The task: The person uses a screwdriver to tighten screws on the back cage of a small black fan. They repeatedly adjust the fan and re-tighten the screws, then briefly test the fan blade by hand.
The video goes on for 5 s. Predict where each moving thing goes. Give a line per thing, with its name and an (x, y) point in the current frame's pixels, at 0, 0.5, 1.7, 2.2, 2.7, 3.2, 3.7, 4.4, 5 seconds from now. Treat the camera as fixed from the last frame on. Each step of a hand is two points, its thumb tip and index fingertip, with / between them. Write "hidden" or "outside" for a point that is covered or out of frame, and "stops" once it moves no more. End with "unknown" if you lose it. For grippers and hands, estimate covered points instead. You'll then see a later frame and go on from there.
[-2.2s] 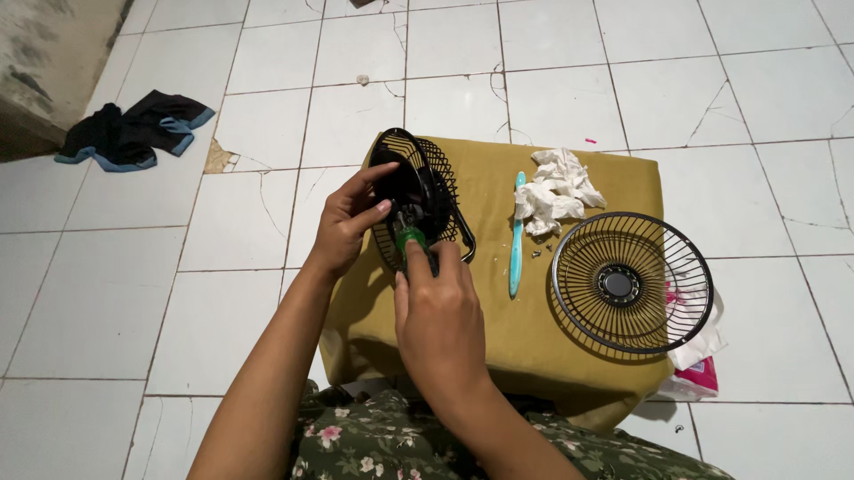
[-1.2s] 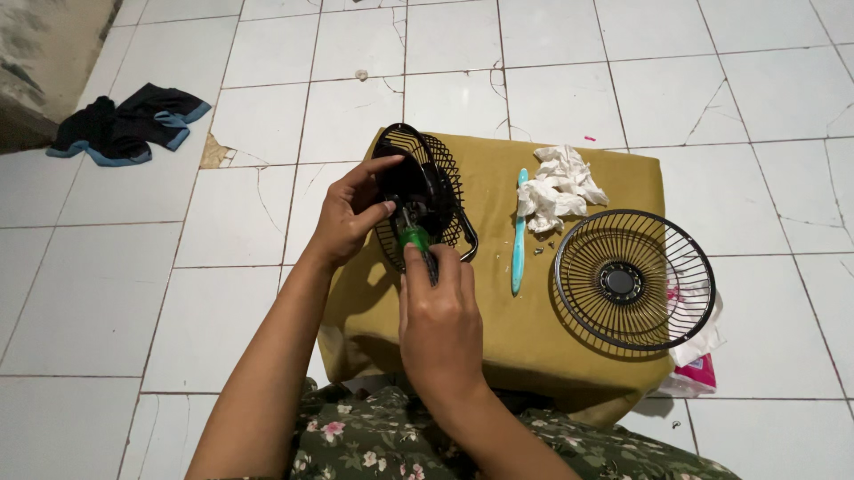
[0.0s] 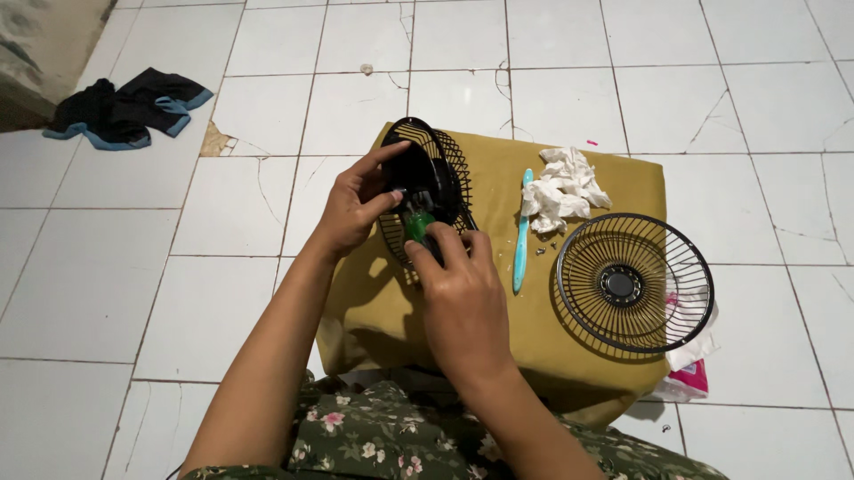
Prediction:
left hand: (398, 198)/(408, 145) (397, 197)/(406, 143) (395, 199)/(405, 144) (396, 198)/(406, 144) (395, 206)/(410, 145) (390, 212)/(411, 142) stops
right hand: (433, 275)/(412, 242) (434, 281)/(415, 236) (410, 285)/(449, 245) (415, 263)/(452, 239) (413, 280)/(442, 248) (417, 285)/(455, 257) (407, 289)/(445, 251) (412, 287)/(432, 244) (414, 280)/(436, 240)

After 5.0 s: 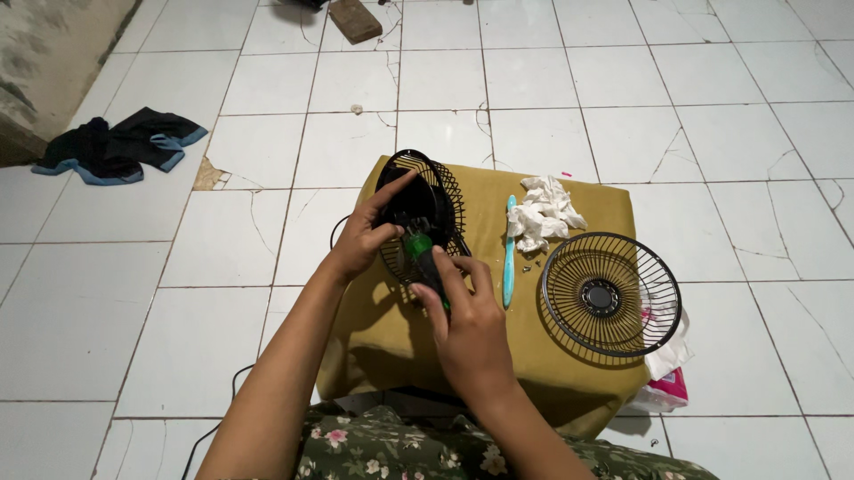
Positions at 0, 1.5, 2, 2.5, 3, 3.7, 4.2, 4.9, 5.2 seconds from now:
left hand: (396, 234)/(414, 172) (395, 235)/(415, 174) (396, 237)/(416, 174) (393, 235)/(415, 174) (394, 236)/(416, 175) (394, 229)/(411, 170) (400, 197)/(384, 159) stops
right hand: (420, 290)/(439, 254) (423, 308)/(451, 273) (413, 294)/(447, 268) (410, 297)/(452, 285) (412, 288)/(452, 296) (412, 292)/(444, 279) (408, 296)/(442, 273) (413, 287)/(442, 286) (412, 295)/(439, 276)

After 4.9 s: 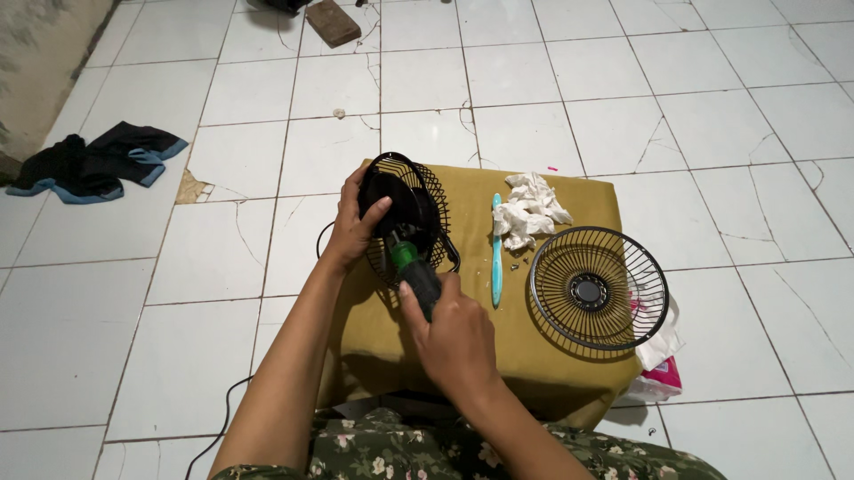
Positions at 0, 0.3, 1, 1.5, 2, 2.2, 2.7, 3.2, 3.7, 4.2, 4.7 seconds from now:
green and black screwdriver: (411, 268) (409, 268) (412, 268) (412, 267) (413, 268) (411, 271) (409, 271) (412, 270) (417, 271) (481, 259) (460, 218)
right hand: (406, 290)/(435, 287) (405, 298)/(431, 278) (406, 301)/(433, 283) (404, 287)/(437, 295) (409, 285)/(441, 295) (398, 283)/(436, 301) (406, 309)/(434, 285) (402, 298)/(434, 280) (416, 288)/(433, 292) (496, 287)/(491, 279) (477, 245)/(456, 239)

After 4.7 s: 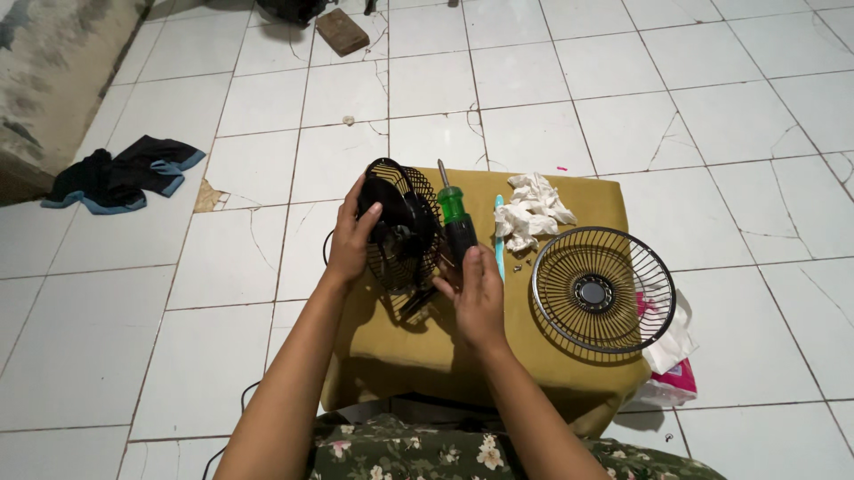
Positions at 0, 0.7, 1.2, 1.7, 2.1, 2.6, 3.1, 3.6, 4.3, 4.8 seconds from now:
small black desk fan: (402, 225) (360, 235) (338, 232) (326, 220) (324, 212) (328, 207) (329, 207) (392, 203) (404, 225) (408, 223)
green and black screwdriver: (456, 224) (395, 227) (355, 215) (337, 184) (330, 172) (330, 156) (336, 161) (432, 186) (474, 266) (417, 275)
left hand: (376, 206)/(363, 178) (326, 203)/(357, 190) (308, 202)/(339, 188) (300, 186)/(338, 179) (305, 185)/(339, 188) (323, 195)/(340, 195) (317, 182)/(343, 186) (366, 195)/(358, 181) (378, 210)/(392, 214) (376, 207)/(362, 182)
right hand: (474, 252)/(454, 246) (419, 258)/(403, 245) (381, 244)/(365, 234) (364, 209)/(351, 201) (358, 195)/(349, 191) (352, 174)/(349, 176) (357, 179)/(352, 181) (454, 213)/(437, 213) (489, 291)/(491, 253) (420, 305)/(429, 264)

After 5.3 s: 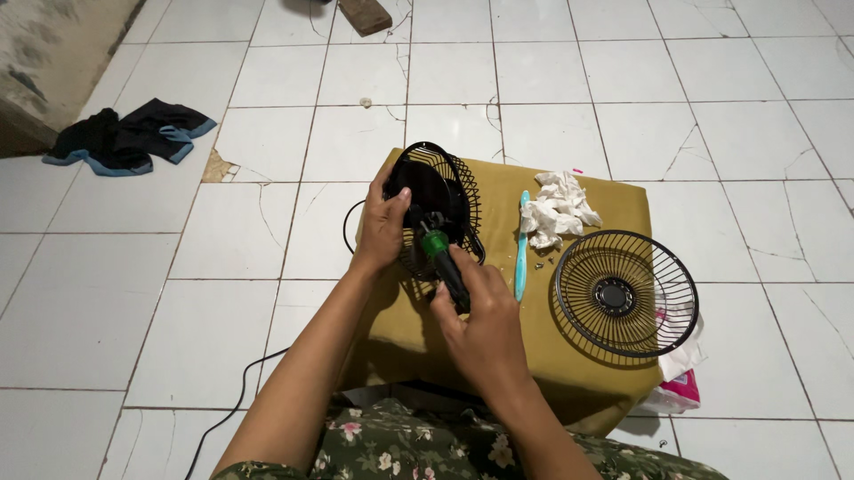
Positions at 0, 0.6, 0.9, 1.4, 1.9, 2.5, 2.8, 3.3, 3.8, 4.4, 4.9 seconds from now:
right hand: (444, 288)/(455, 247) (438, 294)/(451, 255) (437, 301)/(445, 257) (436, 304)/(443, 262) (438, 303)/(442, 261) (442, 307)/(440, 264) (439, 304)/(435, 262) (434, 303)/(429, 266) (442, 312)/(430, 273) (445, 305)/(445, 260) (420, 291)/(454, 284)

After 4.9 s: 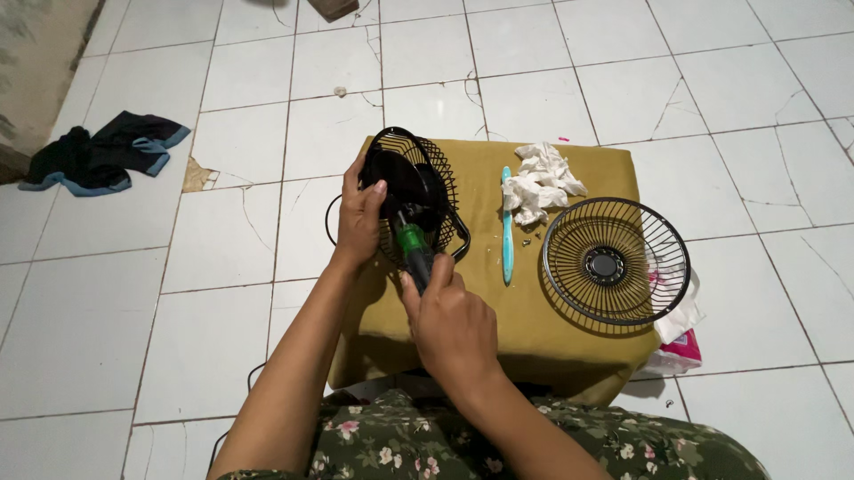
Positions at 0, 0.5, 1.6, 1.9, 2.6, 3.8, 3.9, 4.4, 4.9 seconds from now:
right hand: (405, 282)/(439, 271) (401, 276)/(440, 262) (412, 282)/(444, 258) (404, 277)/(440, 250) (411, 258)/(433, 261) (433, 253)/(431, 270) (433, 249)/(430, 266) (408, 271)/(439, 257) (437, 253)/(428, 265)

